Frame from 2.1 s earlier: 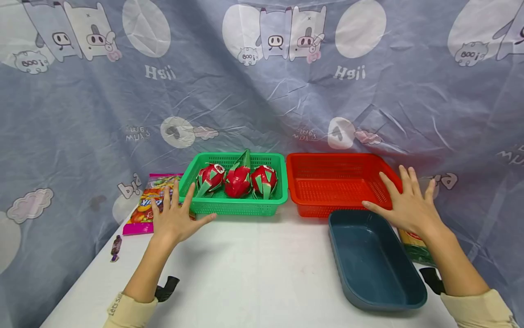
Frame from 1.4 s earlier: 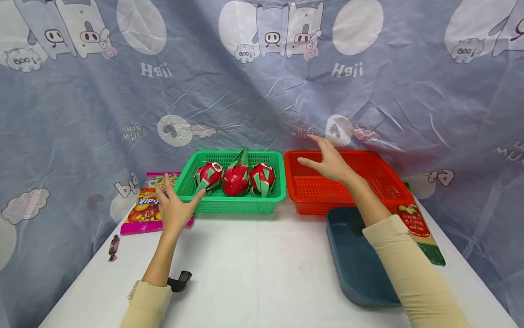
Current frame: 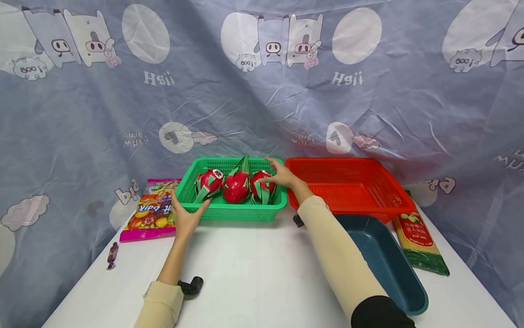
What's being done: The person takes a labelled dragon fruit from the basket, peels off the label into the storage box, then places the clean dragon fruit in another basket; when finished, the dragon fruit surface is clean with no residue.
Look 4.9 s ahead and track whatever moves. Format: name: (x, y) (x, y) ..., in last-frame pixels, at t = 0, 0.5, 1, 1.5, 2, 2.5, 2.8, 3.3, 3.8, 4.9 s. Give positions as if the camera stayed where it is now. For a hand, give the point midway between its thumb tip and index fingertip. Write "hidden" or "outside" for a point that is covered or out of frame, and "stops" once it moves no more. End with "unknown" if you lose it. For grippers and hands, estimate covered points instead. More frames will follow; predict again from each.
red dragon fruit with green leaves: (262, 185) (262, 185) (261, 185) (261, 185) (260, 185) (261, 185) (261, 185) (260, 185) (260, 183) (267, 163)
right hand: (268, 168) (265, 174) (261, 176) (262, 178) (262, 180) (261, 181) (261, 182) (260, 182) (261, 180) (270, 163)

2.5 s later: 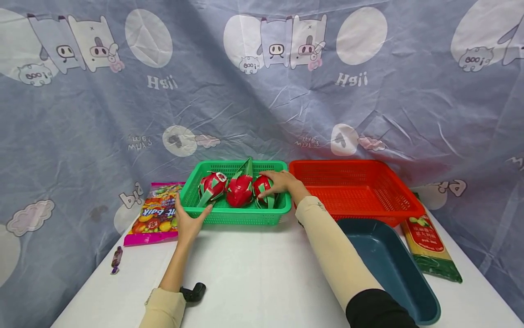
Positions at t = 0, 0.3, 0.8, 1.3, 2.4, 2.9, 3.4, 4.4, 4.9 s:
red dragon fruit with green leaves: (264, 189) (264, 188) (264, 188) (264, 186) (271, 167) (286, 271) (291, 280) (290, 274) (286, 273)
white and red sticker label: hidden hidden hidden hidden (271, 142) (286, 241) (290, 254) stops
right hand: (265, 184) (264, 184) (264, 185) (265, 183) (273, 167) (284, 275) (290, 281) (298, 271) (299, 271)

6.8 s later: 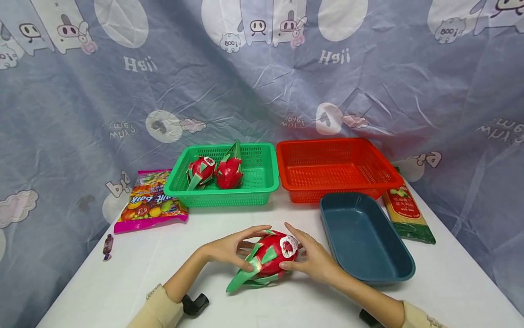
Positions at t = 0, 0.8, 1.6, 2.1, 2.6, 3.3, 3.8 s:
red dragon fruit with green leaves: (271, 255) (268, 251) (267, 241) (269, 234) (269, 234) stops
left hand: (268, 248) (275, 251) (274, 244) (277, 239) (276, 240) stops
right hand: (288, 245) (283, 251) (295, 235) (300, 227) stops

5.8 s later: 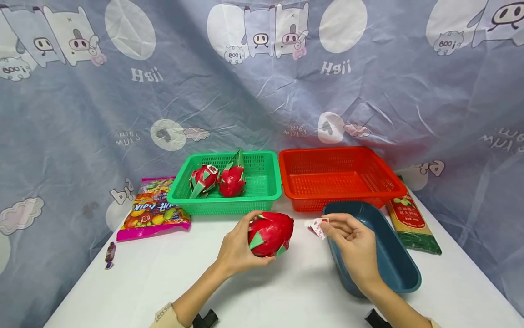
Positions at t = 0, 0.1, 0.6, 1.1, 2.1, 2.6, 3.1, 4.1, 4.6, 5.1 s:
red dragon fruit with green leaves: (269, 234) (265, 232) (263, 230) (263, 230) (261, 229) (261, 230) (262, 230) (262, 229) (263, 225) (280, 189)
white and red sticker label: (318, 227) (321, 231) (356, 223) (348, 222) (347, 233) stops
left hand: (274, 234) (271, 232) (268, 230) (268, 230) (267, 230) (266, 230) (266, 229) (266, 229) (268, 224) (285, 187)
right hand: (329, 223) (333, 227) (368, 220) (357, 218) (352, 232) (353, 230) (350, 232) (395, 167) (402, 180) (399, 183)

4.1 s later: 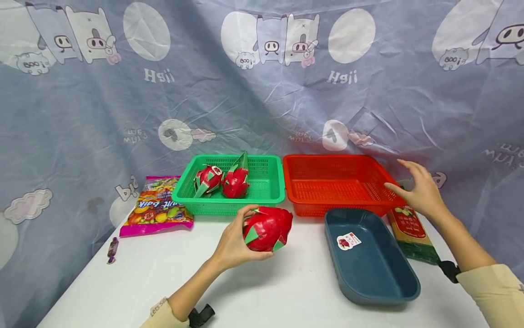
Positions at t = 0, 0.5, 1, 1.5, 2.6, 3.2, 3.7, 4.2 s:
red dragon fruit with green leaves: (267, 230) (268, 225) (286, 191) (319, 140) (328, 181) (334, 185) (345, 186) (363, 190)
left hand: (271, 229) (273, 225) (290, 189) (322, 139) (333, 175) (339, 179) (347, 180) (365, 187)
right hand: (398, 175) (405, 188) stops

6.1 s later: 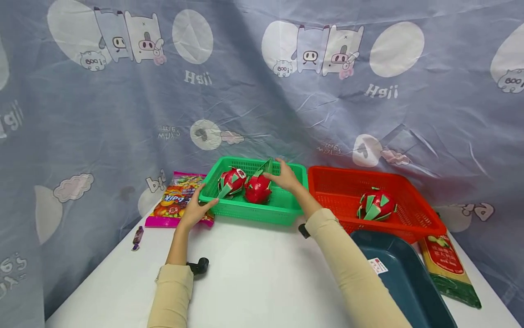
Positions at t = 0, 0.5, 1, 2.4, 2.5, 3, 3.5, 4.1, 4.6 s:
red dragon fruit with green leaves: (259, 189) (256, 187) (257, 185) (295, 286) (294, 283) (289, 281) (297, 268) (298, 261) (298, 261)
right hand: (278, 166) (260, 180) (262, 178) (299, 276) (299, 274) (298, 276) (301, 266) (300, 264) (309, 256)

